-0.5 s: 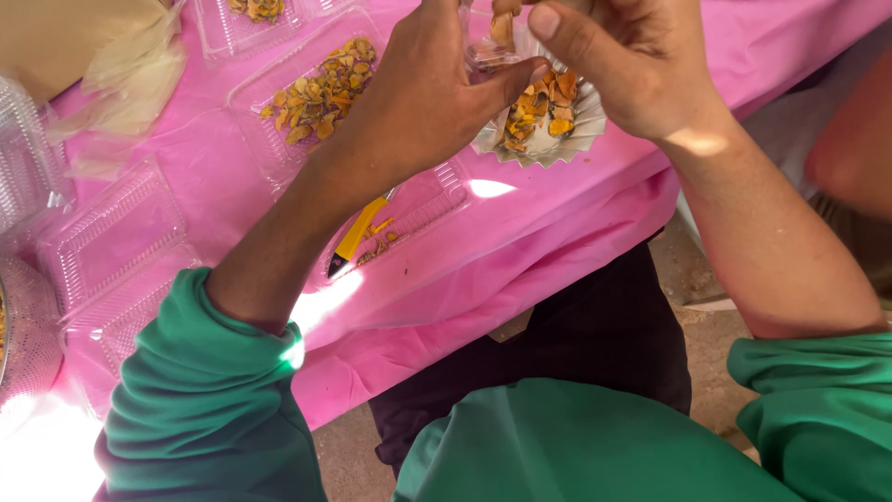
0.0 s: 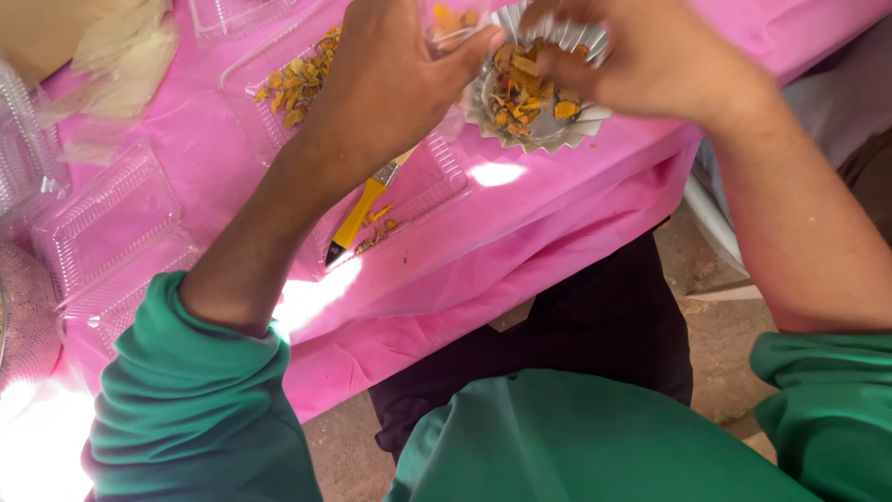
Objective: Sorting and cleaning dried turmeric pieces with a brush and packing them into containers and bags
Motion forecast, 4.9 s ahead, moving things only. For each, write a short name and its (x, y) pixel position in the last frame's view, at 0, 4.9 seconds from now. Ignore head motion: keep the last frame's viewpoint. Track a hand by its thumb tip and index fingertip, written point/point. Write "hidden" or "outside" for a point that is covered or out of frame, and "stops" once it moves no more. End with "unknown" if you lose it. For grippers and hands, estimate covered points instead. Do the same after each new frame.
small clear plastic bag: (454, 45) (485, 76)
bunch of dried turmeric pieces: (453, 21) (492, 61)
left hand: (500, 28)/outside (498, 79)/(484, 71)
right hand: (540, 62)/(527, 36) (496, 95)/(461, 87)

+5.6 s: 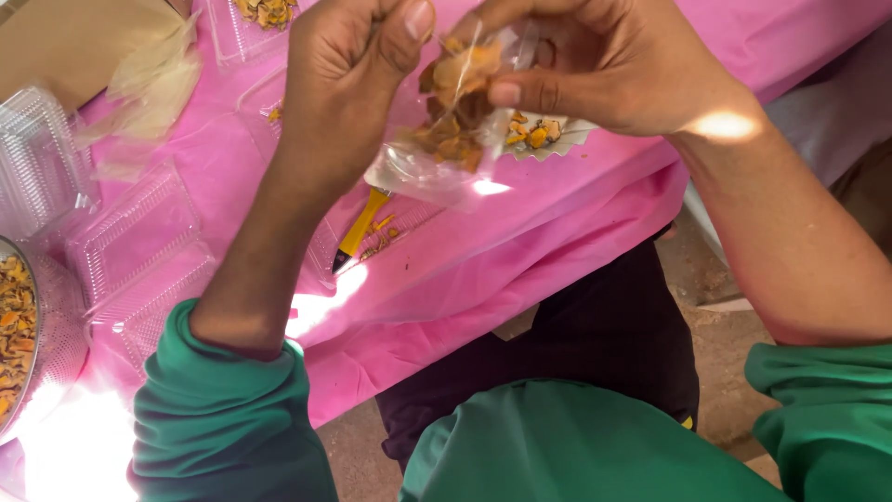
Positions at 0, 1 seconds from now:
small clear plastic bag: (449, 119) (458, 145)
bunch of dried turmeric pieces: (456, 105) (447, 171)
left hand: (425, 9)/(417, 65) (440, 31)/(443, 69)
right hand: (494, 101)/(456, 39) (475, 150)/(429, 136)

